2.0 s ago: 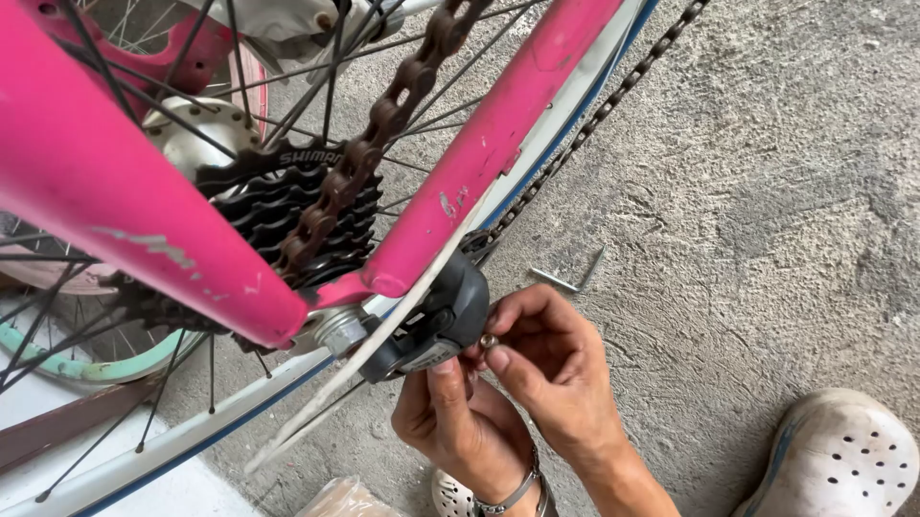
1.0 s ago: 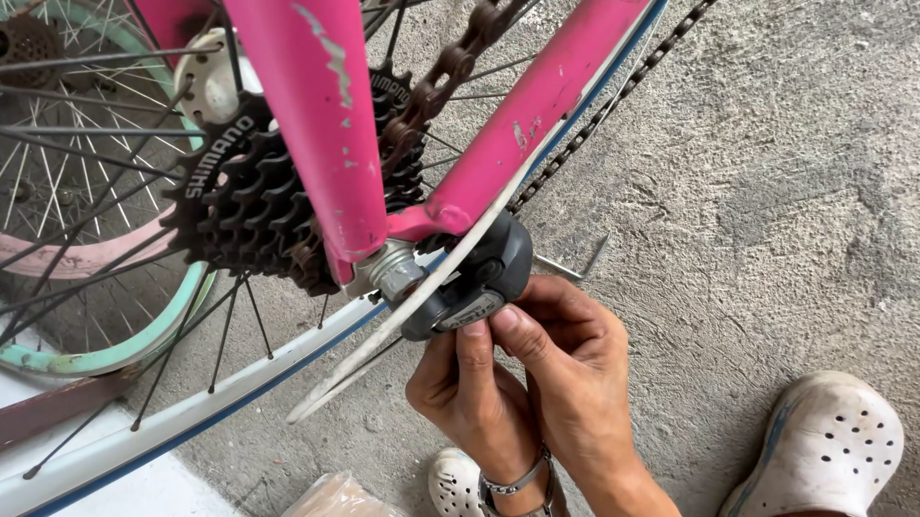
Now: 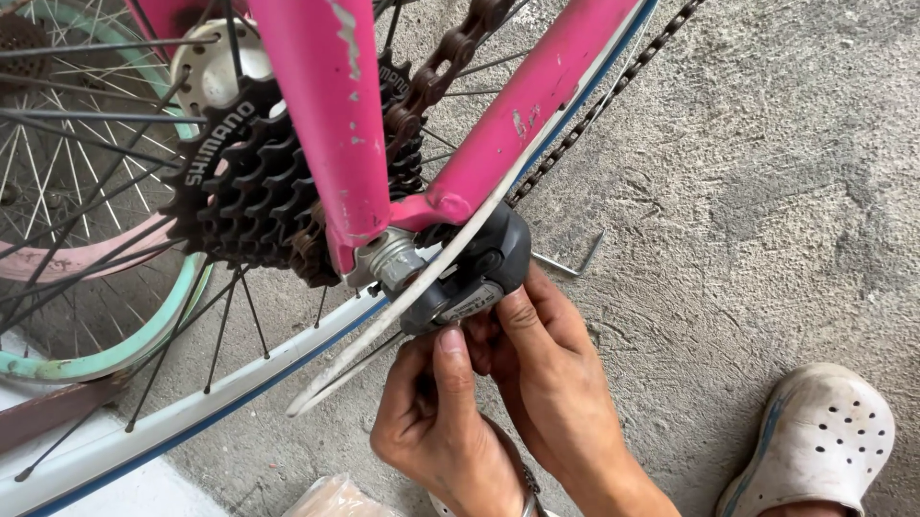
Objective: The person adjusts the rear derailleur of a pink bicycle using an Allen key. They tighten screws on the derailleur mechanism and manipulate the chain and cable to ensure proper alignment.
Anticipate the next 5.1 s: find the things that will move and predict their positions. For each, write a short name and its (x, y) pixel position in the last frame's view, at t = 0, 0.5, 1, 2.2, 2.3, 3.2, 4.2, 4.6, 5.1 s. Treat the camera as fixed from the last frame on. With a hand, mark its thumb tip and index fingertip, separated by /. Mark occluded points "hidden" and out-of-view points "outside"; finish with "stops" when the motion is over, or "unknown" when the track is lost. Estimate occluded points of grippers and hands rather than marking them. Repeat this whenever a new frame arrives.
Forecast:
left hand: (446, 338)/(472, 335) (433, 345)/(463, 332) (402, 356)/(447, 345) (384, 368)/(433, 352) (383, 369)/(432, 352) (386, 367)/(435, 359) (465, 332)/(494, 376) (456, 324)/(479, 364) (461, 327)/(474, 321)
right hand: (483, 314)/(475, 316) (488, 314)/(474, 322) (497, 305)/(481, 320) (509, 301)/(482, 311) (515, 293)/(487, 330) (503, 306)/(488, 303) (564, 307)/(549, 295) (520, 316)/(477, 266) (499, 318)/(454, 302)

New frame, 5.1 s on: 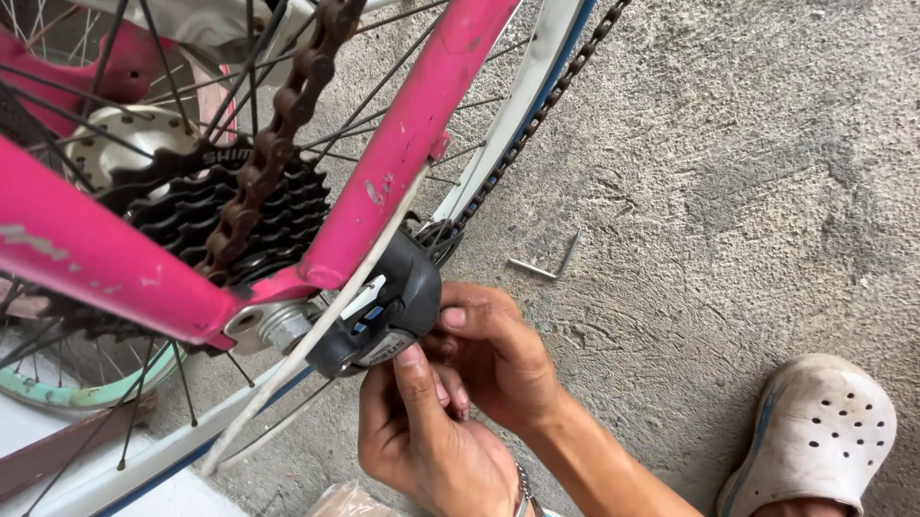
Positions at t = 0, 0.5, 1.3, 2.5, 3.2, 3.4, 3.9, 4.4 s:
small silver bolt with washer: hidden hidden (442, 371) (479, 346) (432, 337) (420, 335) (417, 336) (401, 357)
left hand: (405, 352)/(425, 341) (385, 383)/(399, 365) (313, 439)/(291, 408) (481, 354)/(460, 352) (409, 353)/(410, 347) (412, 361)/(406, 352) (408, 347)/(418, 336) (394, 385)/(396, 366)
right hand: (442, 340)/(401, 325) (452, 301)/(418, 315) (433, 329)/(426, 344) (487, 288)/(453, 313) (468, 302)/(452, 307) (445, 319)/(437, 325) (432, 320)/(429, 325) (419, 334)/(418, 330)

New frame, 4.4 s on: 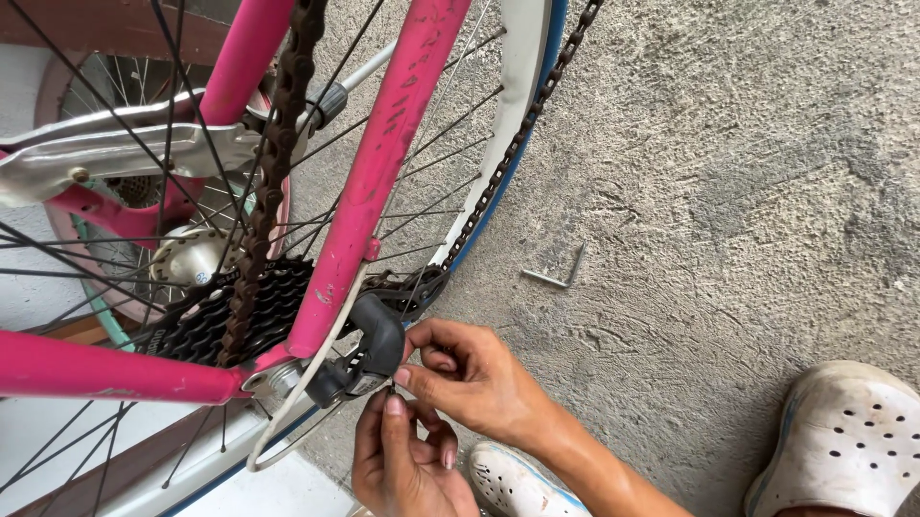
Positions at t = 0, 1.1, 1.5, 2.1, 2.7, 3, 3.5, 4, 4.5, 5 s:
left hand: (393, 405)/(399, 387) (398, 385)/(410, 387) (395, 381)/(413, 393) (393, 383)/(403, 384) (396, 384)/(420, 363) (395, 383)/(418, 365) (390, 386)/(403, 373) (393, 381)/(402, 373) (384, 401)/(389, 384) (388, 402)/(390, 384)
right hand: (399, 371)/(402, 366) (449, 324)/(424, 324) (448, 325)/(425, 327) (433, 330)/(446, 325) (407, 364)/(408, 363) (406, 365)/(407, 368) (401, 371)/(405, 374) (437, 339)/(416, 351) (399, 373)/(407, 360) (408, 370)/(411, 362)

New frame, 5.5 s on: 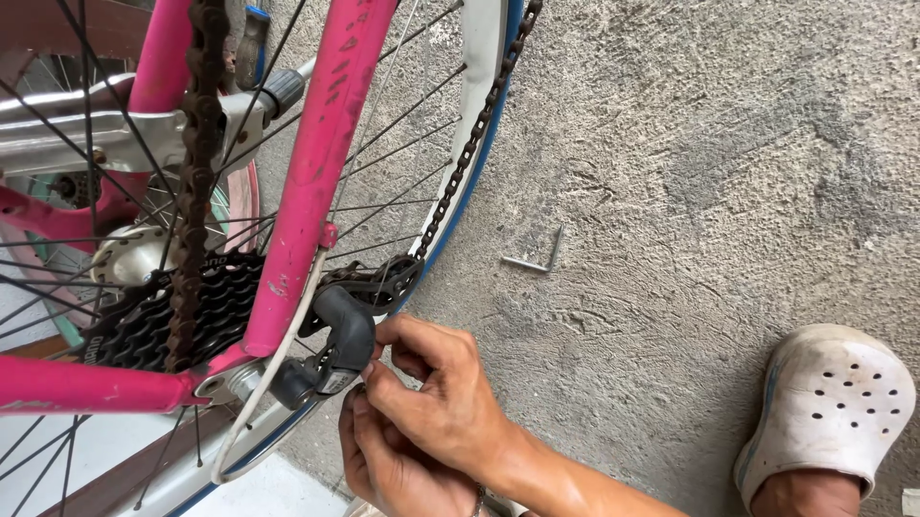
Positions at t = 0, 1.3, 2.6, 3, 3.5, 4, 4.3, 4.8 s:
small silver bolt with washer: hidden (374, 386) (384, 361) hidden hidden hidden hidden hidden
left hand: (367, 404)/(365, 379) (368, 398)/(381, 393) (378, 375)/(399, 394) (376, 375)/(397, 388) (375, 378)/(393, 382) (372, 379)/(393, 381) (371, 378)/(398, 384) (373, 379)/(392, 365)
right hand: (371, 366)/(377, 362) (375, 362)/(392, 354) (410, 342)/(394, 347) (416, 340)/(395, 348) (420, 336)/(396, 344) (433, 320)/(410, 334) (416, 327)/(398, 343) (386, 362)/(391, 363)

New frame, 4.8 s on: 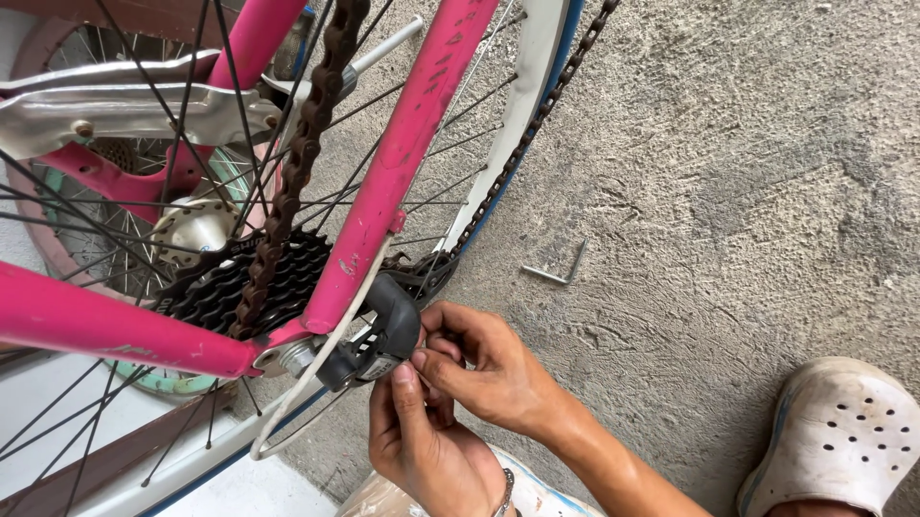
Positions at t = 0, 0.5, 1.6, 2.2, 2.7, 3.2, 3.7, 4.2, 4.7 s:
left hand: (401, 372)/(419, 361) (401, 371)/(418, 353) (401, 368)/(418, 360) (401, 371)/(420, 368) (400, 373)/(419, 364) (394, 383)/(419, 380) (379, 400)/(413, 404) (364, 415)/(361, 402) (393, 394)/(349, 333)
right hand: (417, 356)/(422, 358) (414, 354)/(421, 357) (421, 357)/(428, 359) (429, 341)/(423, 330) (419, 351)/(420, 350) (414, 353)/(413, 349) (408, 353)/(409, 350) (402, 363)/(402, 361) (403, 361)/(406, 349)

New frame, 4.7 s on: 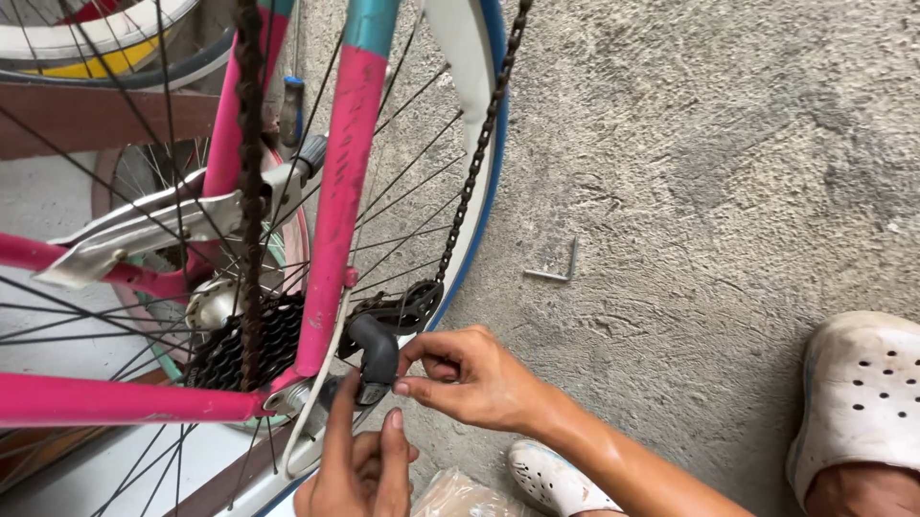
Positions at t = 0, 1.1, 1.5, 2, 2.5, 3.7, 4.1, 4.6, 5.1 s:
small silver bolt with washer: hidden (391, 390) (387, 394) (395, 385) (408, 391) (398, 387) (402, 383) (408, 391) (412, 382)
left hand: (393, 414)/(352, 368) (385, 400)/(354, 369) (381, 406)/(356, 369) (388, 411)/(397, 398) (400, 402)/(408, 391) (407, 409)/(401, 396) (404, 410)/(403, 392) (405, 406)/(401, 389) (412, 400)/(407, 379)
right hand: (395, 386)/(399, 375) (399, 385)/(400, 371) (396, 387)/(396, 392) (405, 382)/(410, 384) (417, 390)/(424, 394) (402, 381)/(406, 378) (406, 381)/(410, 374) (406, 375)/(411, 373) (403, 371)/(421, 374)

